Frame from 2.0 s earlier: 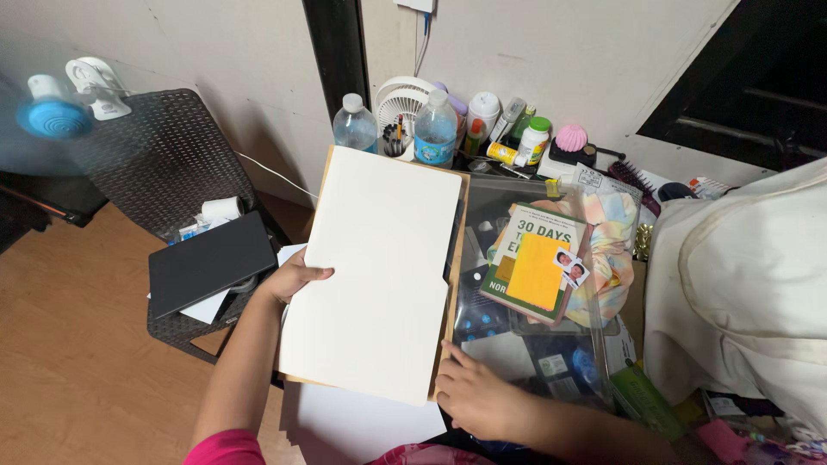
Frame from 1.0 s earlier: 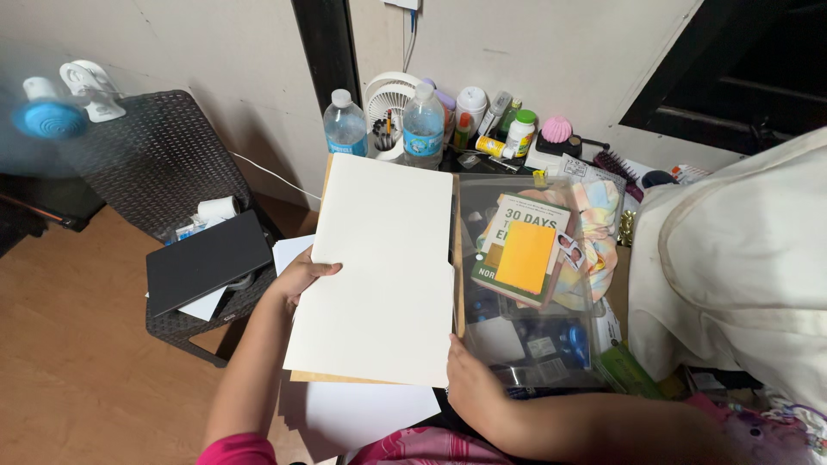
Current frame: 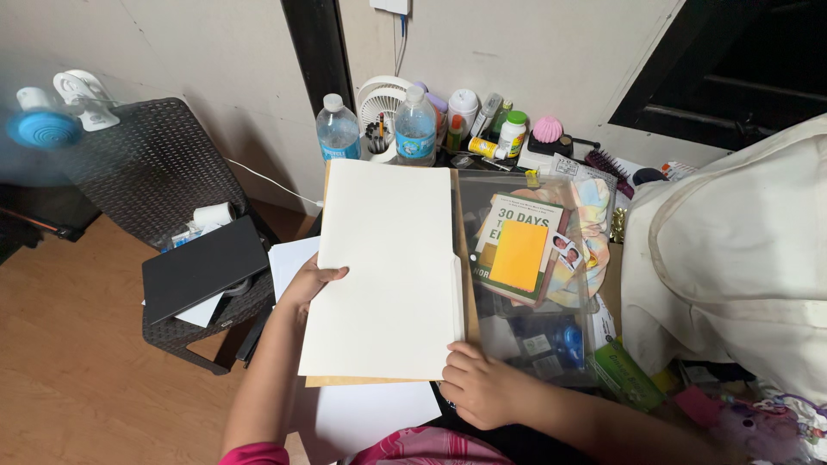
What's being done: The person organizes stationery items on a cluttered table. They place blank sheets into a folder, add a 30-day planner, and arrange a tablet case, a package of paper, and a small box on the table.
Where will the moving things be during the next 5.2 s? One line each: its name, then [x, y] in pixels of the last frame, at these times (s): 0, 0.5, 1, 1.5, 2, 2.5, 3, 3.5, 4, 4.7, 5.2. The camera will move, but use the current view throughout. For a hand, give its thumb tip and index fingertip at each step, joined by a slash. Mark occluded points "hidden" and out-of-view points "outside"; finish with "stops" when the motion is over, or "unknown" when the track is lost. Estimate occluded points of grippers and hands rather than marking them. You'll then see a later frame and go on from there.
cream folder and brown envelope bundle: [388, 269] [390, 273] [385, 284] [385, 286] [383, 286] [387, 287] [386, 291] [383, 290] [383, 288] stops
left hand: [348, 271]/[343, 249] [352, 278]/[347, 254] [349, 287]/[343, 258] [347, 290]/[341, 262] stops
right hand: [458, 405]/[451, 393] [435, 411]/[424, 391] [434, 392]/[445, 371] [462, 312]/[463, 314] [480, 296]/[478, 301] [490, 289]/[487, 293] [482, 271]/[475, 267] [483, 260]/[474, 241] [480, 266]/[468, 221] [440, 249]/[456, 237] [457, 211]/[465, 187]

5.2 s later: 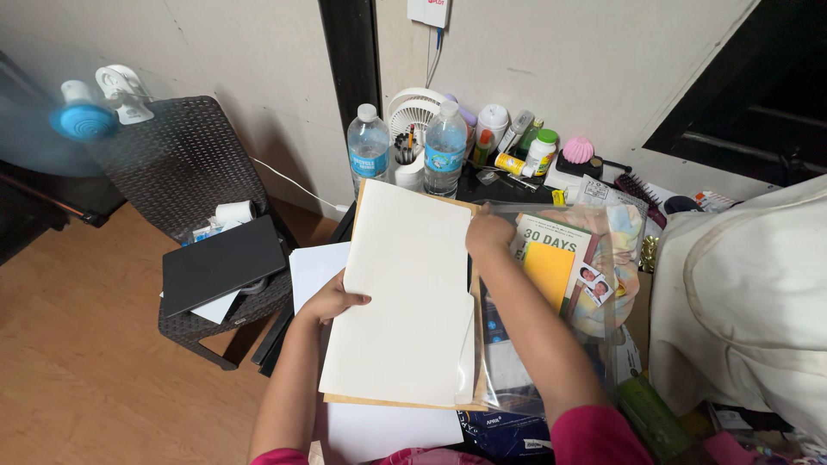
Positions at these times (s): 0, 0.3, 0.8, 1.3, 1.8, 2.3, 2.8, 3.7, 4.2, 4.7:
cream folder and brown envelope bundle: [407, 294] [408, 293] [414, 291] [417, 288] [420, 301] [443, 292] [483, 291] [516, 296] [514, 302] [521, 303]
clear plastic snap envelope: [543, 305] [539, 301] [537, 304] [537, 308] [534, 306] [533, 303] [536, 302] [533, 303] stops
left hand: [368, 302]/[366, 267] [371, 301]/[368, 266] [376, 292]/[370, 264] [376, 286]/[375, 259] [386, 296]/[370, 272] [402, 296]/[393, 270] [438, 294]/[432, 269] [457, 271]/[462, 268] [450, 277]/[459, 265] [449, 272]/[464, 263]
right hand: [482, 227]/[491, 203] [469, 231]/[470, 201] [455, 309]/[461, 271] [477, 371]/[491, 323] [470, 375]/[478, 330] [472, 379]/[480, 332] [470, 382]/[482, 334] [480, 379]/[490, 330] [598, 305]/[622, 294] [601, 300]/[592, 296]

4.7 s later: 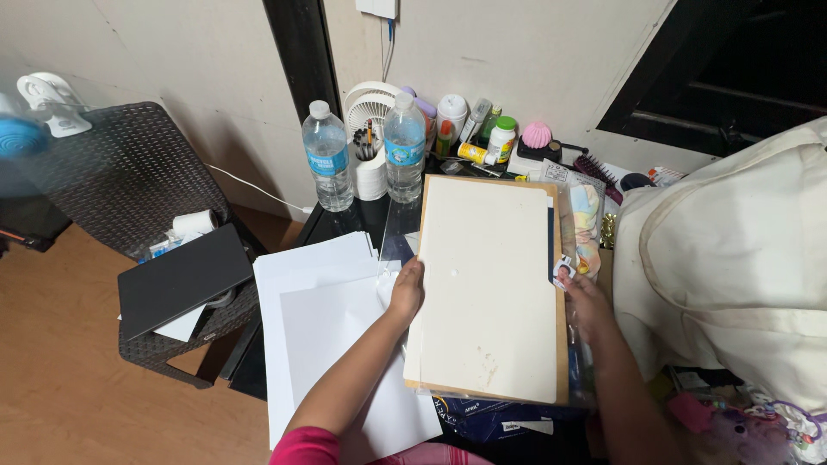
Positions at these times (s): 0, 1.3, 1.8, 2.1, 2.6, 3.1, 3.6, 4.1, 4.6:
left hand: [418, 264]/[432, 253] [367, 237]/[361, 214] [301, 350]/[245, 335] [303, 349]/[260, 346] [300, 330]/[254, 336] [289, 319]/[255, 327] [290, 315]/[252, 316] [292, 323]/[258, 320] [288, 321]/[259, 322]
right hand: [565, 277]/[558, 274] [382, 411]/[359, 370] [352, 390]/[335, 348] [325, 380]/[312, 337] stops

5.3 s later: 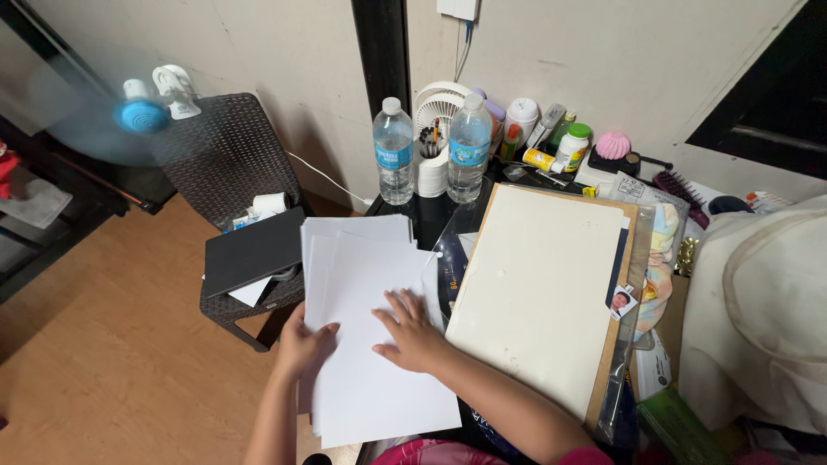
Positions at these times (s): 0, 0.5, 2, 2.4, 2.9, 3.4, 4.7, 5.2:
stack of white paper sheets: [375, 328] [317, 275] [325, 255] [325, 282] [335, 259] [405, 267] [382, 300] [392, 305]
left hand: [335, 326]/[323, 302] [291, 312]/[275, 299] [303, 280]/[276, 264] [313, 292]/[286, 275] [317, 294]/[299, 288] [363, 284]/[357, 268] [347, 296]/[345, 283] [351, 298]/[350, 283]
right hand: [376, 349]/[376, 310] [401, 279]/[421, 240] [387, 262]/[401, 241] [378, 268]/[401, 230] [393, 270]/[402, 251] [440, 260]/[455, 242] [462, 307]/[464, 298] [477, 309]/[483, 270]

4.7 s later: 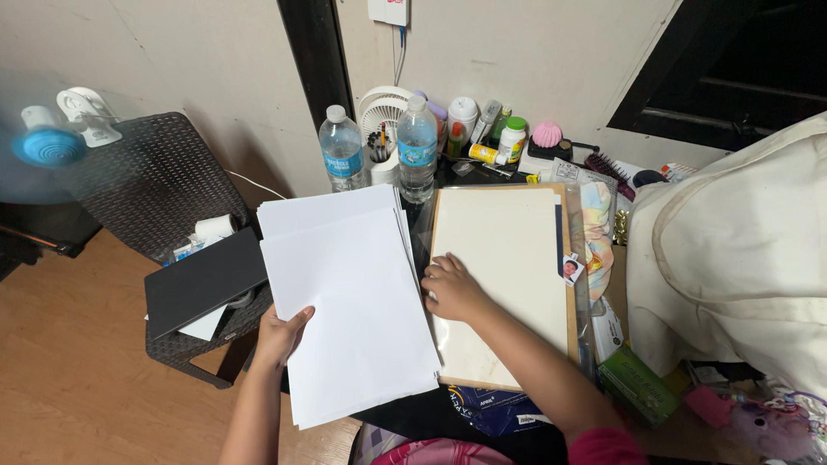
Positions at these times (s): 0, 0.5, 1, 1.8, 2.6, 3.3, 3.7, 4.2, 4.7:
stack of white paper sheets: [349, 304] [356, 306] [359, 334] [373, 293] [422, 300] [443, 302] [452, 302] [494, 297] [504, 305]
left hand: [312, 308]/[308, 294] [316, 308]/[313, 293] [332, 318]/[327, 305] [344, 277]/[336, 272] [393, 289]/[391, 282] [393, 288]/[388, 271] [402, 287]/[403, 272] [445, 277]/[451, 269] [441, 275]/[452, 283]
right hand: [428, 299]/[429, 290] [443, 298]/[443, 260] [454, 293]/[450, 273] [434, 358]/[437, 351] [421, 393]/[438, 383] [522, 289]/[546, 268] [564, 278]/[569, 264] [565, 288]/[569, 276] [556, 296]/[559, 282]

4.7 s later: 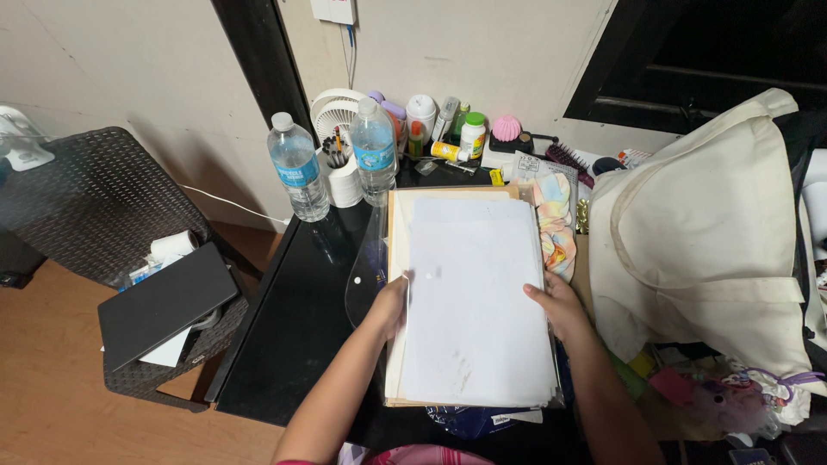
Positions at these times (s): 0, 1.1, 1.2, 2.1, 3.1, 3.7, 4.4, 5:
cream folder and brown envelope bundle: [465, 294] [370, 320] [336, 318] [284, 308] [194, 391] [253, 365] [258, 305] [244, 299]
clear plastic snap envelope: [470, 294] [388, 275] [352, 274] [303, 277] [285, 302] [305, 295] [284, 286] [267, 293]
stack of white paper sheets: [476, 300] [402, 288] [363, 288] [311, 296] [286, 324] [307, 318] [294, 306] [278, 309]
left hand: [410, 275]/[422, 281] [254, 271]/[264, 258] [192, 266]/[205, 252] [203, 232]/[216, 219] [165, 291]/[175, 251] [223, 344]/[223, 292] [255, 360]/[220, 352] [216, 384]/[185, 367]
right hand: [525, 287]/[528, 273] [472, 294]/[478, 282] [436, 303]/[440, 294] [356, 298]/[351, 298] [327, 297]/[326, 269] [337, 275]/[329, 245] [349, 253]/[366, 213] [369, 240]/[376, 203]

